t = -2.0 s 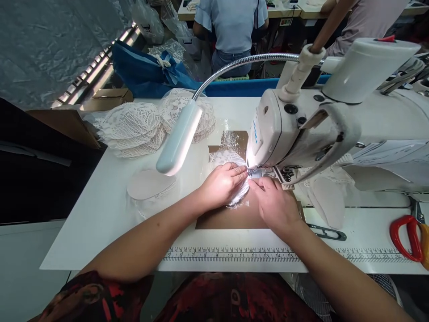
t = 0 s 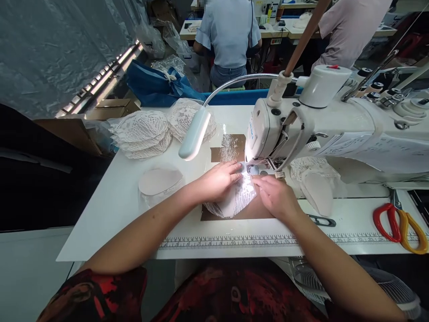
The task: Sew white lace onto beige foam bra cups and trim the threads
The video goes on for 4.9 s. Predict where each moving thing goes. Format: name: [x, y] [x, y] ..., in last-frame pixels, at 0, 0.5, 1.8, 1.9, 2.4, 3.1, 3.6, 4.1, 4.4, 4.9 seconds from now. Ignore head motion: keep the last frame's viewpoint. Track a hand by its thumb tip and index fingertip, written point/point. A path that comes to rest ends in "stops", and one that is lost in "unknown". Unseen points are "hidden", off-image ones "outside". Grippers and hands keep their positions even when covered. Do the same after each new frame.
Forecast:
beige foam bra cup with white lace: [231, 191] [227, 193] [226, 192] [226, 192] [227, 192] [223, 173] [223, 167] [222, 167] [224, 172] [227, 189]
left hand: [233, 183]/[244, 178] [239, 189]/[237, 192] [245, 198]/[251, 195] [245, 198]/[251, 195] [239, 196]/[249, 188] [240, 181]/[248, 178] [236, 175]/[247, 171] [235, 174]/[246, 170] [236, 177]/[238, 174] [243, 186]/[239, 186]
right hand: [262, 186]/[252, 181] [265, 193]/[254, 189] [266, 201]/[251, 194] [266, 201]/[251, 194] [266, 201]/[251, 195] [262, 190]/[248, 182] [262, 186]/[246, 177] stops

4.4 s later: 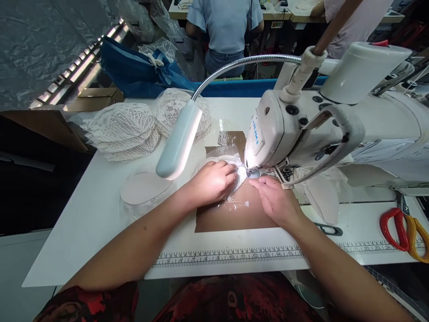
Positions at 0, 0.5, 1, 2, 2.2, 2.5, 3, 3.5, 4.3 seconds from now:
beige foam bra cup with white lace: [221, 176] [225, 197] [225, 197] [227, 180] [226, 177] [225, 176] [225, 176] [225, 175] hidden
left hand: [235, 183]/[236, 178] [243, 194]/[237, 192] [242, 198]/[247, 185] [242, 188]/[247, 180] [242, 184]/[245, 176] [240, 191]/[245, 181] [239, 195]/[246, 189] [238, 194]/[244, 191] unknown
right hand: [264, 192]/[247, 180] [264, 192]/[249, 183] [264, 193]/[248, 185] [264, 192]/[248, 183] [262, 191]/[247, 181] [263, 189]/[249, 180] [263, 193]/[246, 182] [262, 193]/[245, 183] [251, 192]/[243, 184]

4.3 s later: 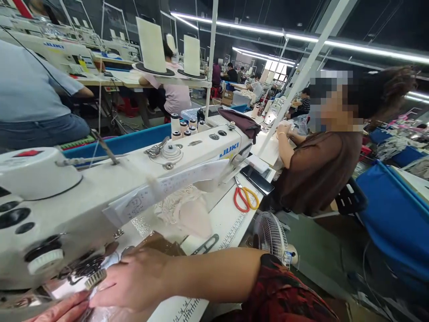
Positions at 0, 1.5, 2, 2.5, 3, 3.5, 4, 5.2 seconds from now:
right hand: [101, 312]/[92, 307] [108, 304]/[107, 301] [109, 305]/[110, 298] [110, 299]/[116, 302] [138, 290]/[110, 309] [130, 292]/[107, 314] [126, 297]/[98, 318] [123, 300]/[95, 321]

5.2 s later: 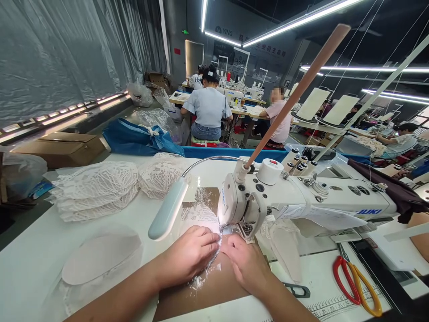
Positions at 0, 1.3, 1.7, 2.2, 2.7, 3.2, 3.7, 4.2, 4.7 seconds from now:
left hand: [214, 255]/[220, 253] [216, 255]/[224, 243] [216, 256]/[222, 243] [213, 263]/[219, 245] [216, 258]/[216, 255] [215, 257]/[209, 258] [218, 255]/[221, 243] [215, 260]/[221, 249] [215, 258]/[222, 244]
right hand: [235, 258]/[220, 254] [238, 252]/[223, 241] [237, 254]/[222, 247] [235, 248]/[224, 238] [223, 253]/[221, 254] [233, 257]/[221, 250] [234, 254]/[222, 245] [235, 250]/[223, 238] [234, 251]/[222, 240]

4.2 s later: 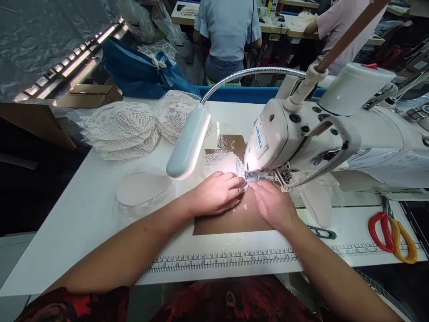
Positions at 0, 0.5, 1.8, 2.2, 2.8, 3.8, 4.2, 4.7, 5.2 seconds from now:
beige foam bra cup with white lace: [223, 173] [224, 171] [207, 159] stops
beige foam bra cup with white lace: [143, 191] [143, 191] [133, 190] [169, 247] [241, 215] [229, 204] [227, 201] [225, 200] [224, 197]
left hand: [240, 200]/[246, 191] [240, 198]/[246, 187] [169, 172]/[160, 159] [156, 229]/[158, 220] [236, 191]/[236, 188] [241, 197]/[246, 180] [240, 199]/[247, 191] [239, 205]/[241, 197] [234, 196]/[240, 194]
right hand: [260, 193]/[247, 183] [258, 194]/[246, 184] [257, 196]/[247, 191] [258, 197]/[248, 192] [251, 208]/[252, 212] [252, 192]/[247, 182] [259, 191]/[250, 183] [260, 195]/[247, 189] [262, 198]/[246, 192]

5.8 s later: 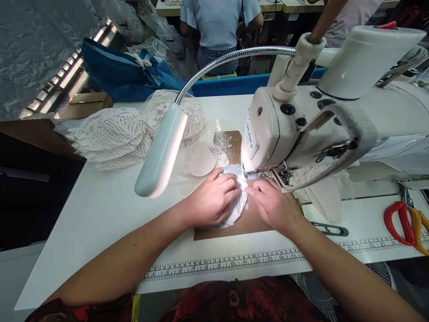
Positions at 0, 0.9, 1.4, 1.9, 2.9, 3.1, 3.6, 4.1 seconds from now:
beige foam bra cup with white lace: [223, 199] [223, 195] [221, 194] [224, 189] [224, 180] stops
left hand: [235, 202]/[244, 194] [239, 197]/[247, 188] [239, 198]/[248, 187] [239, 191]/[247, 184] [238, 201]/[238, 190] [236, 193]/[230, 195] [236, 197]/[238, 189] [235, 202]/[244, 188]
right hand: [261, 195]/[245, 189] [260, 190]/[251, 180] [261, 193]/[246, 183] [260, 193]/[247, 184] [261, 193]/[247, 183] [260, 192]/[247, 185] stops

